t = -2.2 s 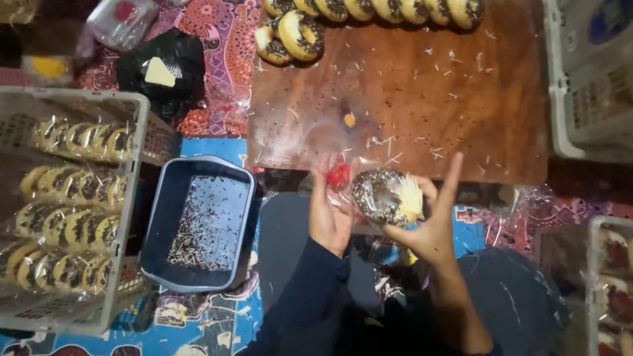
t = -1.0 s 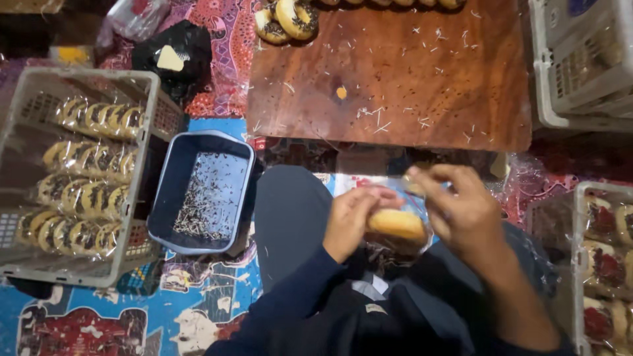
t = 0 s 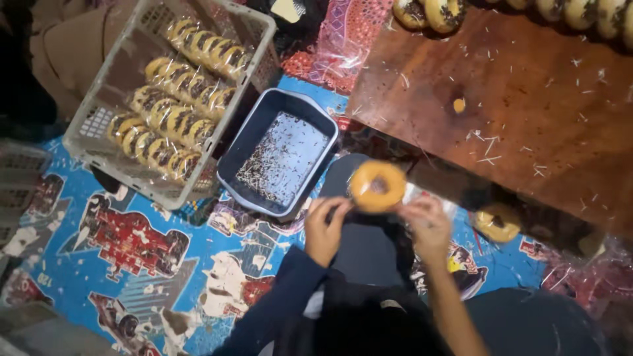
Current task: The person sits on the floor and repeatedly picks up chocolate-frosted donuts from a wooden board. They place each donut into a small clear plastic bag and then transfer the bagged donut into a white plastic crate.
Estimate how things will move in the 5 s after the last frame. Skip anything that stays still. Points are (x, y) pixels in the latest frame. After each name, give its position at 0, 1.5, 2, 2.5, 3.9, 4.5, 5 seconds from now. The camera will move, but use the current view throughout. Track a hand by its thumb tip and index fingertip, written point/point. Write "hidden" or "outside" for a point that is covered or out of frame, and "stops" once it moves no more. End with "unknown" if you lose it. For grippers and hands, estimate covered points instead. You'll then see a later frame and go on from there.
chocolate-sprinkled donut: (377, 186) hidden hidden hidden hidden (561, 219) (561, 219)
chocolate-sprinkled donut: (445, 12) (445, 12) (445, 12) (481, 141) (549, 266) (533, 341) (414, 181)
clear bag with red logo: (377, 188) hidden hidden hidden hidden (557, 220) (557, 220)
clear bag with red logo: hidden (342, 122) (349, 103) (409, 119) (544, 254) (463, 211) (413, 184)
left hand: (344, 207)/(345, 205) (324, 113)/(345, 108) (325, 98)/(350, 88) (383, 113)/(405, 104) (521, 221)/(524, 218) (561, 330)/(577, 337) (387, 201)/(384, 196)
right hand: (406, 210)/(404, 206) (431, 88)/(452, 66) (451, 103)/(526, 56) (472, 180)/(593, 142) (586, 249)/(589, 235) (517, 338)/(512, 295) (439, 213)/(436, 210)

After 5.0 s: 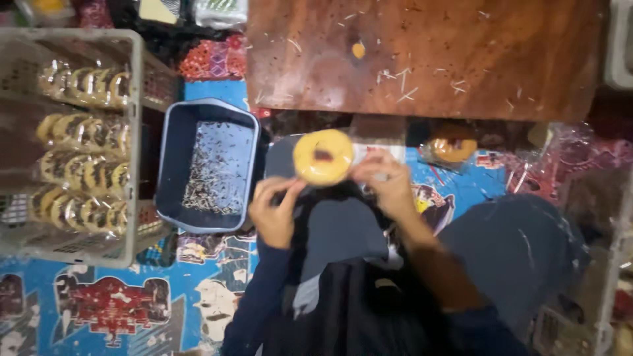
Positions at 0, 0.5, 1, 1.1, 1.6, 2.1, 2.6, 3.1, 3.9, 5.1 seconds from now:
chocolate-sprinkled donut: (452, 147) (504, 218) (558, 293) (591, 315) outside outside hidden hidden hidden hidden
chocolate-sprinkled donut: (322, 156) (476, 154) outside outside outside outside hidden hidden hidden hidden
chocolate-sprinkled donut: outside outside outside outside outside outside outside outside outside (453, 130)
donut in clear wrapper: hidden hidden (558, 312) (591, 340) outside outside hidden hidden hidden hidden
clear bag with red logo: (450, 149) (500, 218) (554, 292) (587, 314) outside outside hidden hidden hidden hidden
clear bag with red logo: (322, 160) (451, 159) (514, 258) (550, 277) (614, 307) outside hidden hidden hidden hidden
clear bag with red logo: hidden hidden hidden hidden hidden hidden hidden hidden (309, 123) (395, 129)
left hand: (302, 188)/(297, 185) (423, 157)/(422, 146) (491, 236)/(500, 241) (516, 250)/(524, 257) (625, 297)/(632, 283) outside (387, 170)/(378, 142) (370, 180)/(362, 152) (289, 113)/(309, 106) (360, 113)/(380, 101)
right hand: (359, 177)/(357, 174) (447, 160)/(453, 157) (606, 326)/(627, 254) outside/(631, 286) outside outside (500, 221)/(503, 205) (363, 147)/(369, 125) (460, 23)/(468, 9) (449, 174)/(582, 99)

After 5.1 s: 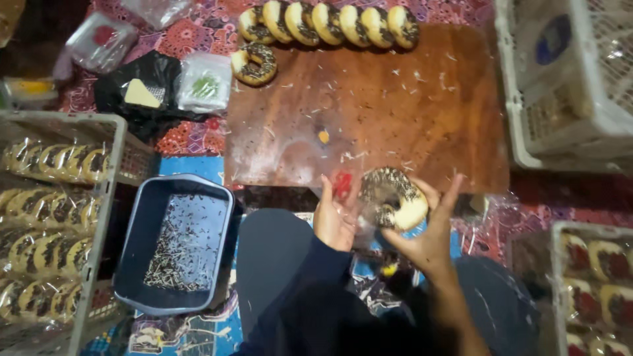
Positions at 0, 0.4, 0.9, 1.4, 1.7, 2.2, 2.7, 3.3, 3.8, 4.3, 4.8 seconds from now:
chocolate-sprinkled donut: (394, 199) (418, 240) (454, 246) (435, 237) (404, 217) (428, 309) (422, 322) (432, 325) (403, 342) (325, 269) (295, 249)
clear bag with red logo: (348, 196) (359, 198) (398, 206) (414, 214) (408, 219) (428, 306) (422, 319) (431, 322) (409, 340) (325, 269) (295, 250)
left hand: (319, 182)/(336, 172) (337, 187)/(348, 174) (402, 217)/(392, 176) (412, 222)/(409, 199) (396, 211)/(400, 200) (418, 287)/(425, 286) (415, 302)/(422, 297) (419, 305)/(427, 299) (402, 332)/(412, 325) (296, 255)/(304, 252) (277, 262)/(276, 255)
right hand: (390, 236)/(471, 182) (407, 269)/(516, 239) (450, 286)/(547, 223) (415, 261)/(537, 238) (426, 259)/(493, 226) (441, 294)/(442, 276) (427, 306)/(432, 287) (432, 311)/(432, 288) (455, 313)/(442, 254) (357, 241)/(344, 244) (322, 246)/(327, 232)

